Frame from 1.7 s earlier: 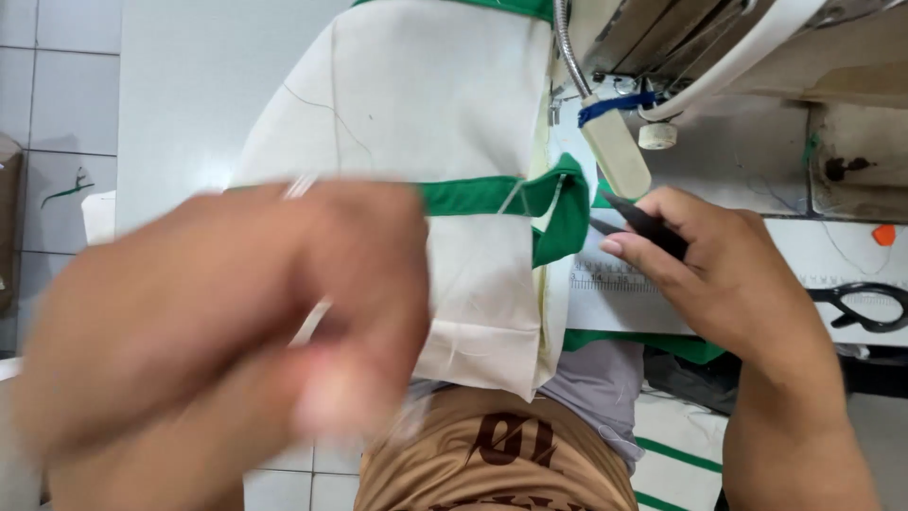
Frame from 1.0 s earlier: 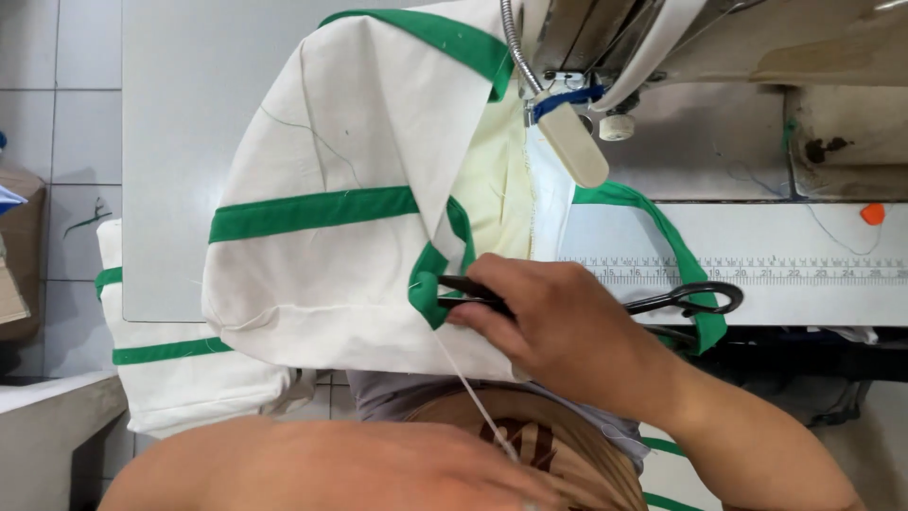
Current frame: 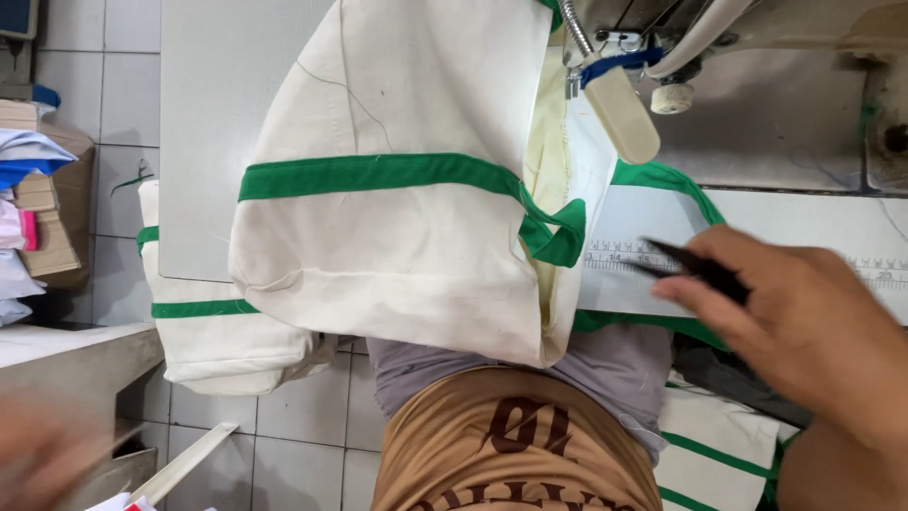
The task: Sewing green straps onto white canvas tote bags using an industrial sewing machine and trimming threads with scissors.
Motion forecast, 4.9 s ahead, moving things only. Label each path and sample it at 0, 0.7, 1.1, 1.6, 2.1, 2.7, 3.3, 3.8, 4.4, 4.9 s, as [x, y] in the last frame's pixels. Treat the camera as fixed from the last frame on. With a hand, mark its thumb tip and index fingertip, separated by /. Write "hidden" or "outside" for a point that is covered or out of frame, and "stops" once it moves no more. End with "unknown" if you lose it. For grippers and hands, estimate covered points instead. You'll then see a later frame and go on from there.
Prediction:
white canvas tote bag with green straps: [411, 177] [411, 177] [404, 124] [411, 171] [411, 161] [405, 176] [395, 170] [398, 167] [375, 167] [393, 166]
large black tailor's scissors: [768, 214] [802, 166] [839, 179] stops
right hand: [666, 286]/[692, 272] [737, 157]/[776, 139] [532, 267]/[571, 239] [589, 273]/[586, 228] [567, 275]/[559, 240] [569, 119]/[587, 137] [562, 132]/[559, 124] [564, 177]/[572, 146] [557, 199]/[557, 150] [568, 203]/[556, 148]

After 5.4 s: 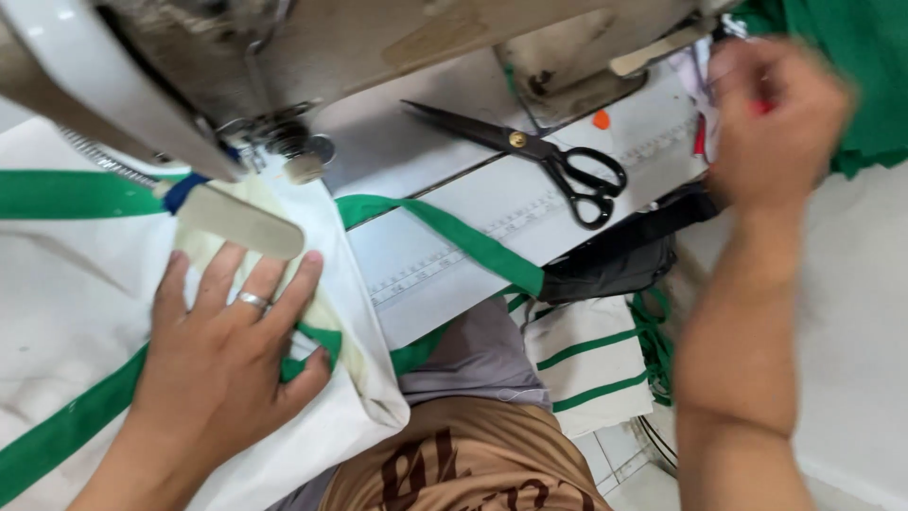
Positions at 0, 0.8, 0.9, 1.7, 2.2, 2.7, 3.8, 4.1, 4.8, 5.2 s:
white canvas tote bag with green straps: [121, 319] [134, 341] stops
green fabric zipper panel: hidden [898, 187] [704, 175] [477, 227] [504, 215] [503, 213] [482, 223] [481, 234] [617, 214] [575, 187]
left hand: [324, 351]/[312, 258] [463, 434]/[470, 392] [506, 439]/[524, 402] [500, 317]/[428, 200] [504, 377]/[461, 262] [537, 391]/[519, 278] [595, 309]/[601, 206] [615, 318]/[592, 206] [626, 246]/[596, 163] [483, 179]/[469, 176]
right hand: [720, 71]/[717, 66] [842, 170]/[826, 112] [748, 226]/[775, 184] [519, 236]/[507, 193] [547, 208]/[532, 168] [546, 214]/[520, 164] [660, 163]/[663, 148] [602, 229]/[620, 202] [687, 208]/[723, 183] [638, 225]/[672, 212]

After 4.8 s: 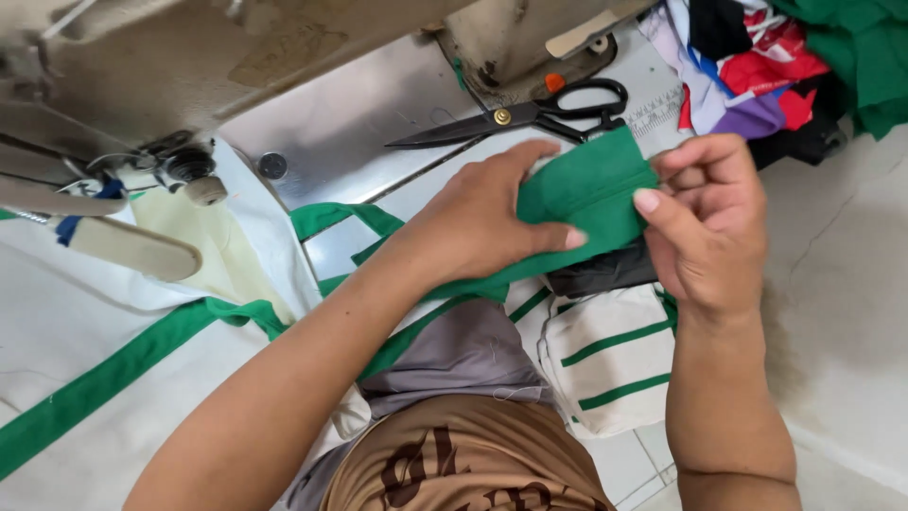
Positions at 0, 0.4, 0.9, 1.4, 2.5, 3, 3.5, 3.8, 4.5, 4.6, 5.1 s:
large black tailor's scissors: [505, 116] [505, 116] [504, 116] [569, 141] [580, 284] [562, 266] [544, 248] [538, 240] [534, 183] [548, 161] [515, 109]
green fabric zipper panel: [567, 206] [529, 180] [432, 142] [412, 144] [413, 148] [416, 150] [415, 147] [414, 154] [411, 157] [412, 156] [397, 148]
left hand: [571, 240]/[546, 154] [428, 181]/[414, 179] [508, 216]/[468, 174] [443, 255]/[432, 167] [455, 255]/[435, 178] [455, 258]/[435, 180] [454, 264]/[437, 184] [452, 265]/[437, 187] [452, 280]/[437, 192] [454, 289]/[438, 191] [490, 280]/[461, 210]
right hand: [640, 193]/[679, 162] [609, 214]/[642, 197] [592, 153]/[562, 103] [648, 209]/[640, 165] [602, 358]/[636, 361] [580, 336]/[609, 339] [557, 319]/[588, 325] [551, 313]/[577, 318] [554, 253]/[577, 262] [553, 233]/[596, 229] [511, 232]/[497, 223]

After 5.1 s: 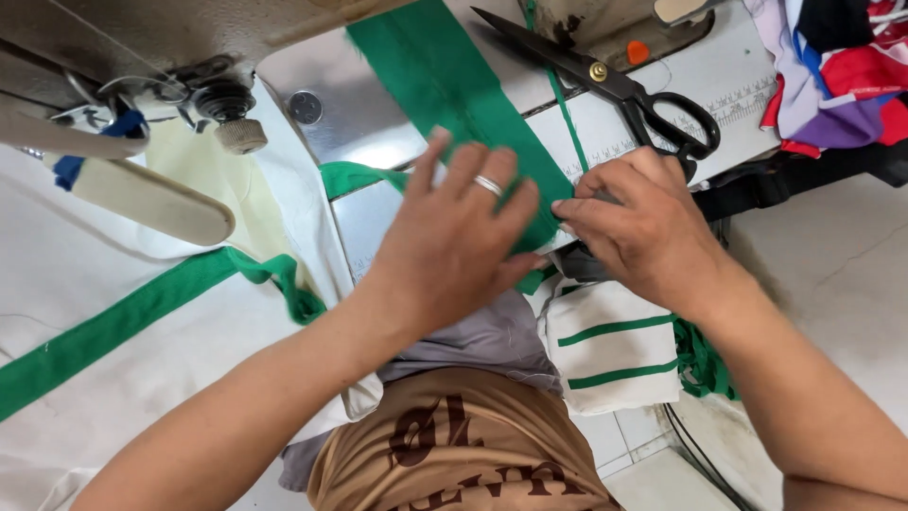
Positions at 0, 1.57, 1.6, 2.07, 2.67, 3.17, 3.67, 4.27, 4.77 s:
white canvas tote bag with green straps: [142, 305] [142, 305] [142, 305] [142, 305] [142, 305] [142, 305] [82, 312] [95, 304] [121, 303]
green fabric zipper panel: [461, 106] hidden hidden hidden [449, 418] [258, 354] [306, 333] [226, 354] [257, 339]
green fabric zipper strip: hidden [621, 60] [609, 49] [462, 125] stops
left hand: [542, 271]/[526, 190] [413, 26]/[434, 24] [413, 18]/[433, 16] [549, 369]/[582, 243] [233, 447]/[249, 402] outside/[60, 450] [240, 262]/[212, 236] [149, 245]/[179, 282] [264, 269]/[183, 200]

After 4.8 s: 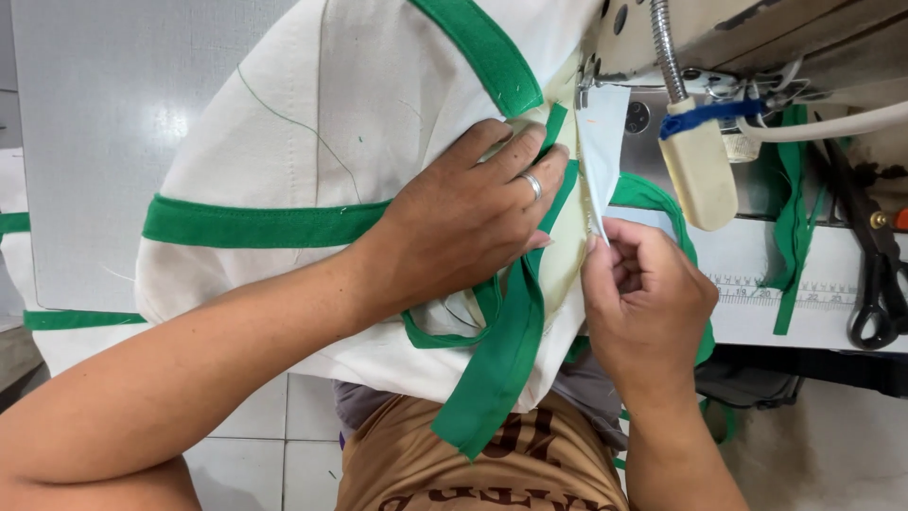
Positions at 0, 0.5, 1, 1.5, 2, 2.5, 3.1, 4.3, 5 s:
white canvas tote bag with green straps: [362, 192] [365, 192] [360, 198] [359, 213] [358, 213] [358, 210] [357, 197] [347, 186] [347, 186]
green fabric zipper panel: [519, 298] [544, 270] [538, 267] [538, 265] [537, 269] [538, 274] [544, 265] [539, 250] [534, 253]
left hand: [548, 239]/[553, 152] [567, 216]/[567, 115] [564, 224]/[560, 130] [560, 222]/[557, 124] [555, 224]/[558, 126] [555, 223]/[563, 135] [563, 220]/[569, 130] [558, 197]/[577, 120] [555, 192]/[578, 124]
right hand: [600, 240]/[603, 227] [589, 243]/[594, 220] [600, 241]/[602, 216] [606, 233]/[610, 210] [609, 231]/[615, 210] [602, 236]/[606, 213] [592, 240]/[584, 214] [565, 249]/[575, 200] [810, 274]/[804, 268]

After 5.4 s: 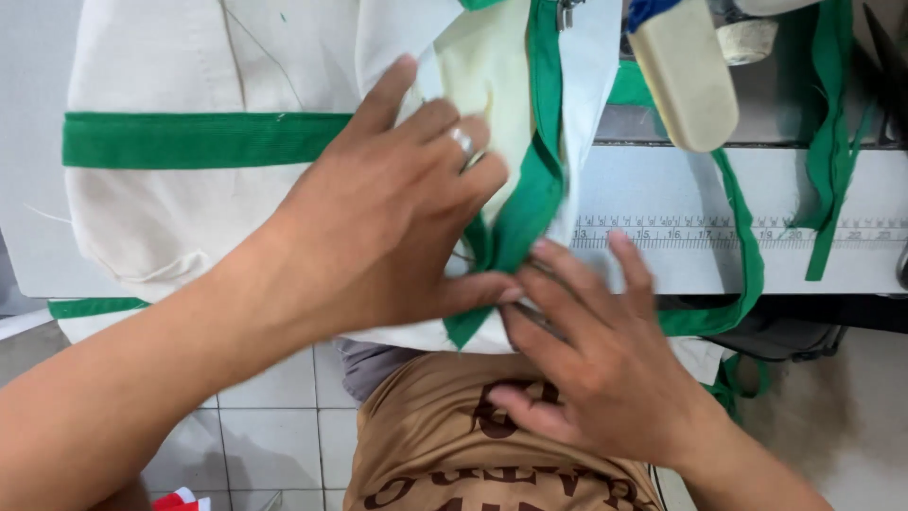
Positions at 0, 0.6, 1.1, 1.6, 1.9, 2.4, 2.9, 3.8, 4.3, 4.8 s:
white canvas tote bag with green straps: [312, 142] [348, 170] [362, 178] [357, 180] [357, 175] [357, 171] [351, 178] [317, 172] [319, 167] [320, 162]
green fabric zipper panel: [536, 185] [547, 193] [558, 173] [554, 170] [555, 166] [571, 195] [543, 185] [515, 222] [516, 215] [521, 199]
left hand: [512, 291]/[471, 187] [486, 247]/[431, 240] [540, 226]/[546, 212] [536, 253]/[538, 244] [522, 251]/[545, 252] [563, 254]/[551, 243] [542, 271]/[553, 246] [533, 208]/[534, 118] [531, 188]/[542, 97] [540, 171]/[533, 78]
right hand: [491, 388]/[510, 317] [542, 366]/[515, 353] [564, 248]/[593, 247] [617, 236]/[617, 254] [606, 241]/[603, 252] [610, 252]/[615, 210] [559, 264]/[557, 213] [548, 241]/[541, 234] [561, 149]/[573, 87] [566, 170]/[582, 84]

